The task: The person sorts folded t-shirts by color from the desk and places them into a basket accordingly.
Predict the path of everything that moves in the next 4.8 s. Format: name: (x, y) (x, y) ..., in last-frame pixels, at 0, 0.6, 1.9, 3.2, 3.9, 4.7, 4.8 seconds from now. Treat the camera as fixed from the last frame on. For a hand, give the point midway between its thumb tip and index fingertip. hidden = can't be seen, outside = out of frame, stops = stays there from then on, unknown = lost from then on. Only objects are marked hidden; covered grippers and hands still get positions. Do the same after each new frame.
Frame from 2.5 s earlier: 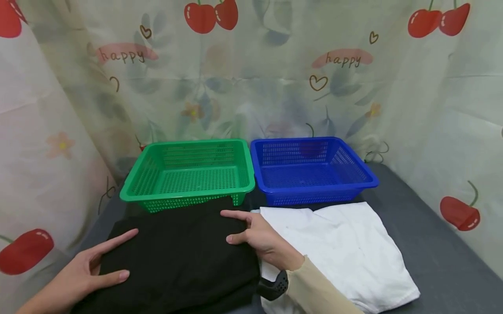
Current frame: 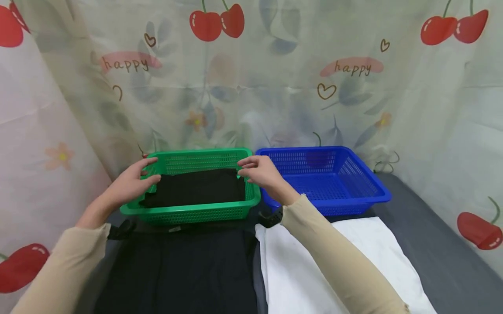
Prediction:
folded black t-shirt: (182, 272) (182, 272) (182, 272) (187, 269) (188, 264) (195, 250) (195, 247)
left hand: (165, 168) (147, 230) (151, 254) (150, 243) (142, 235) (142, 220) (143, 218)
right hand: (239, 170) (245, 232) (234, 242) (236, 240) (245, 226) (250, 205) (251, 203)

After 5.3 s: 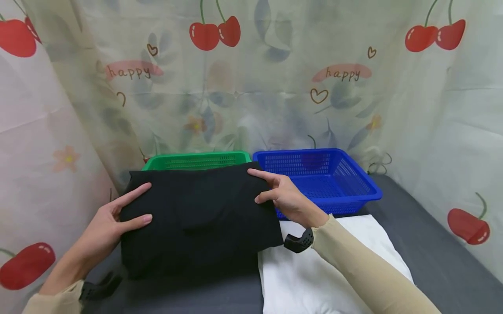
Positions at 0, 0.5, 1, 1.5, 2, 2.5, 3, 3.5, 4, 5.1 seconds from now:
folded black t-shirt: (200, 218) (201, 203) (199, 182) (196, 176) (197, 187) stops
left hand: (155, 198) (159, 184) (160, 161) (164, 157) (171, 163) (213, 197) (258, 246) (268, 248) (273, 249) (275, 253)
right hand: (251, 184) (250, 171) (244, 152) (236, 155) (241, 167) (288, 192) (343, 218) (363, 221) (371, 231) (376, 244)

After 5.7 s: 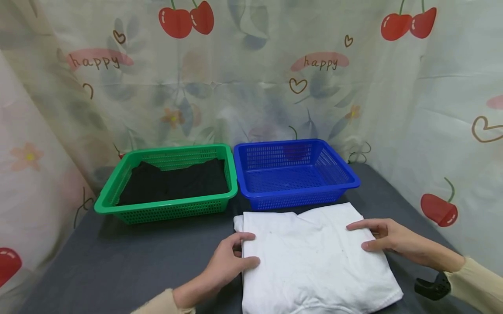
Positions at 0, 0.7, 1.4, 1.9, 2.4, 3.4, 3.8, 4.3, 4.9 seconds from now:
folded white t-shirt: (314, 257) (315, 258) (313, 259) (321, 255) (324, 253) (324, 252) (323, 256) (325, 247) (322, 216)
left hand: (258, 245) (261, 243) (257, 243) (262, 245) (276, 246) (274, 232) (274, 231) (275, 229) (265, 192)
right hand: (352, 231) (347, 232) (347, 236) (355, 226) (357, 226) (359, 221) (355, 229) (361, 220) (361, 188)

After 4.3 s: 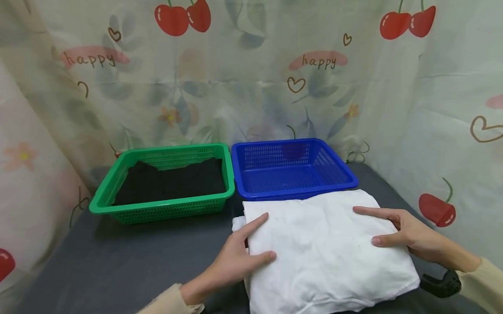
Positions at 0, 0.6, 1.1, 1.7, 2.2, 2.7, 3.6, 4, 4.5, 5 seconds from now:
folded white t-shirt: (322, 248) (332, 220) (320, 178) (307, 149) (306, 157) (295, 172) stops
left hand: (272, 229) (262, 193) (256, 155) (253, 131) (251, 145) (253, 177) (262, 249) (271, 251) (272, 245) (270, 240)
right hand: (359, 221) (359, 188) (343, 153) (329, 130) (324, 141) (336, 169) (349, 226) (350, 223) (349, 237) (350, 232)

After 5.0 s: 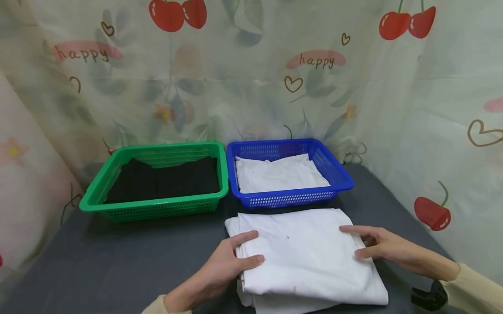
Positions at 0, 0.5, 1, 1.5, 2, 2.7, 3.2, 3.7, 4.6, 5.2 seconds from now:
folded white t-shirt with small stain: (304, 253) (304, 257) (305, 256) (302, 256) (305, 243) (309, 209) (296, 170) (289, 159) (286, 172) (286, 172)
left hand: (262, 242) (262, 244) (259, 238) (258, 236) (256, 226) (257, 194) (248, 160) (247, 150) (249, 160) (250, 195)
right hand: (343, 235) (339, 234) (335, 228) (332, 231) (341, 219) (350, 189) (330, 152) (318, 142) (320, 156) (329, 187)

